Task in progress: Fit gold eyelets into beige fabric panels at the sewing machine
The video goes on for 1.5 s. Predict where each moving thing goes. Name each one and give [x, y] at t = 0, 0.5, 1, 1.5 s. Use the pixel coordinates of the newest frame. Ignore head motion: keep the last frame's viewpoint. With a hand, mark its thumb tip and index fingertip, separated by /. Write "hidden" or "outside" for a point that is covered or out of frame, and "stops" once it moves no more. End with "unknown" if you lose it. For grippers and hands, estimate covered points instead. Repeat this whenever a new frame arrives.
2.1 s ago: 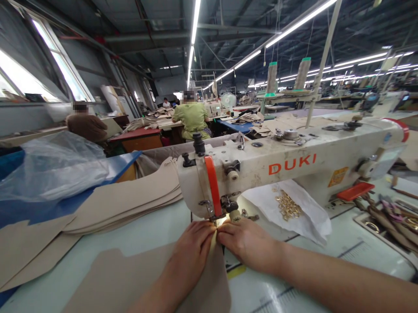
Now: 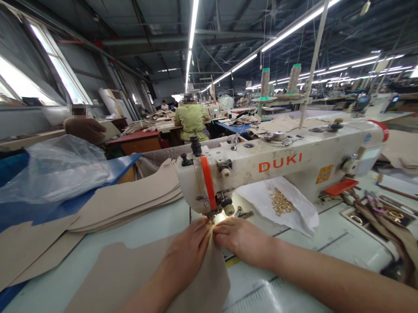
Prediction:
beige fabric panel: [147, 274] [132, 292] outside [43, 195]
left hand: [209, 235]/[214, 225] [203, 244]/[210, 234] outside/[183, 293] [12, 217]/[27, 195]
right hand: [217, 248]/[218, 246] [212, 260]/[217, 258] [209, 278]/[209, 275] [209, 274]/[208, 275]

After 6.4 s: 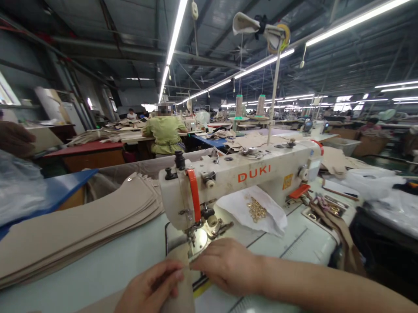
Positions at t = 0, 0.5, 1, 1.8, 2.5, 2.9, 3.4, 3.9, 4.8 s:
beige fabric panel: [163, 296] outside stops
small beige fabric strip: [185, 263] [188, 263] [187, 262] [190, 273] [186, 272] [184, 271] [182, 278] [182, 290] [185, 289]
gold eyelet ring: hidden hidden hidden [198, 267] [192, 266] [190, 267] [189, 274] [186, 284] [187, 287]
left hand: [183, 271]/[185, 272] [181, 272]/[183, 271] [183, 272]/[186, 274] [182, 283]/[188, 284] [180, 280]/[184, 288] [181, 276]/[185, 284] [183, 268]/[187, 270] [188, 289]/[182, 289] [184, 294]/[179, 293]

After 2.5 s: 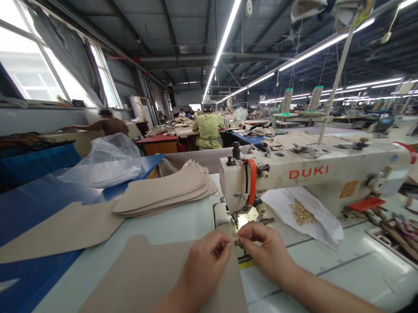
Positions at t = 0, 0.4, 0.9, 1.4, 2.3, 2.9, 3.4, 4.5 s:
small beige fabric strip: [233, 241] [231, 239] [231, 243] [232, 252] [233, 253] [235, 249] [234, 248] [234, 246]
gold eyelet ring: [237, 238] [236, 238] [237, 243] [234, 249] [234, 252] [236, 247] hidden hidden
left hand: [228, 245]/[231, 253] [229, 242]/[232, 249] [232, 235]/[233, 240] [236, 253]/[230, 251] [232, 256]/[228, 254] [239, 252]/[234, 250] [231, 252]/[233, 253] [233, 250]/[234, 259]
right hand: [241, 240]/[239, 239] [240, 244]/[235, 238] [237, 243]/[239, 241] [235, 249]/[237, 247] [238, 254]/[239, 259] [238, 251]/[242, 257] [236, 249]/[238, 248] [237, 250]/[235, 254]

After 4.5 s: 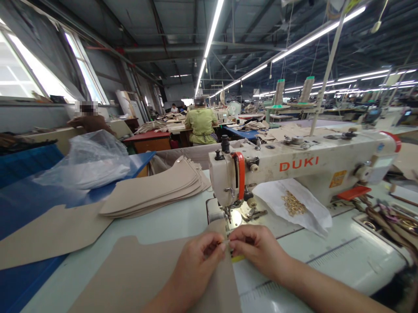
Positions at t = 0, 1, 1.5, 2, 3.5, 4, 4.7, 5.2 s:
beige fabric panel: [150, 276] [150, 276] [154, 280] [153, 280] [160, 263] [159, 264] [157, 271] [163, 264]
small beige fabric strip: [226, 242] [225, 241] [221, 227] [224, 226] [225, 232] [225, 232] [224, 230] [229, 223]
left hand: [225, 246]/[226, 255] [220, 243]/[218, 246] [218, 233]/[222, 238] [220, 231]/[222, 239] [223, 230]/[225, 235] [224, 230]/[225, 236] [224, 231]/[228, 235] [229, 225]/[232, 228]
right hand: [229, 246]/[227, 249] [231, 242]/[231, 246] [226, 233]/[225, 237] unknown

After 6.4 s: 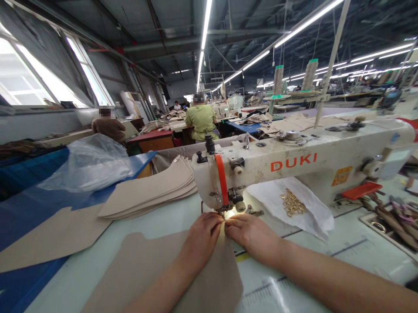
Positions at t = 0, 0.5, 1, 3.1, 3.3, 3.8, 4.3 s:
beige fabric panel: [160, 270] [159, 272] [159, 270] [93, 192] [150, 185] [147, 191] [147, 191]
beige fabric panel: [54, 235] [54, 235] [54, 235] [54, 235] [54, 235] [31, 248] outside
left hand: [218, 223]/[225, 223] [219, 232]/[224, 224] [219, 230]/[225, 223] [92, 189]/[104, 173] [153, 196]/[154, 189] [106, 238]/[76, 224] outside
right hand: [228, 240]/[226, 236] [228, 249]/[226, 246] [227, 245]/[227, 245] [219, 260]/[218, 265] [221, 257]/[221, 264] [221, 260]/[221, 268] [223, 259]/[220, 267]

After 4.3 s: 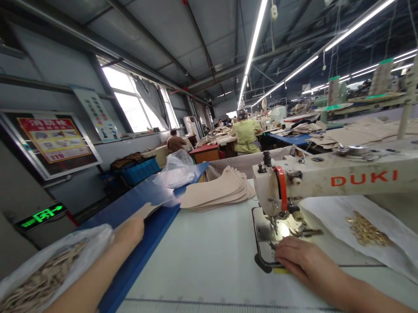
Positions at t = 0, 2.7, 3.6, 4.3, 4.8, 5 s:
beige fabric panel: [137, 217] [213, 288] [215, 252] stops
small beige fabric strip: hidden [179, 239] hidden [270, 237] [270, 245] [273, 246]
gold eyelet ring: hidden hidden hidden hidden [314, 233] [299, 239]
left hand: [141, 218]/[146, 226] [175, 243]/[176, 243] unknown
right hand: [279, 258]/[276, 266] [278, 273]/[266, 263] [342, 213]/[347, 216] [338, 210]/[342, 214] [317, 234]/[312, 236] [297, 241]/[297, 242]

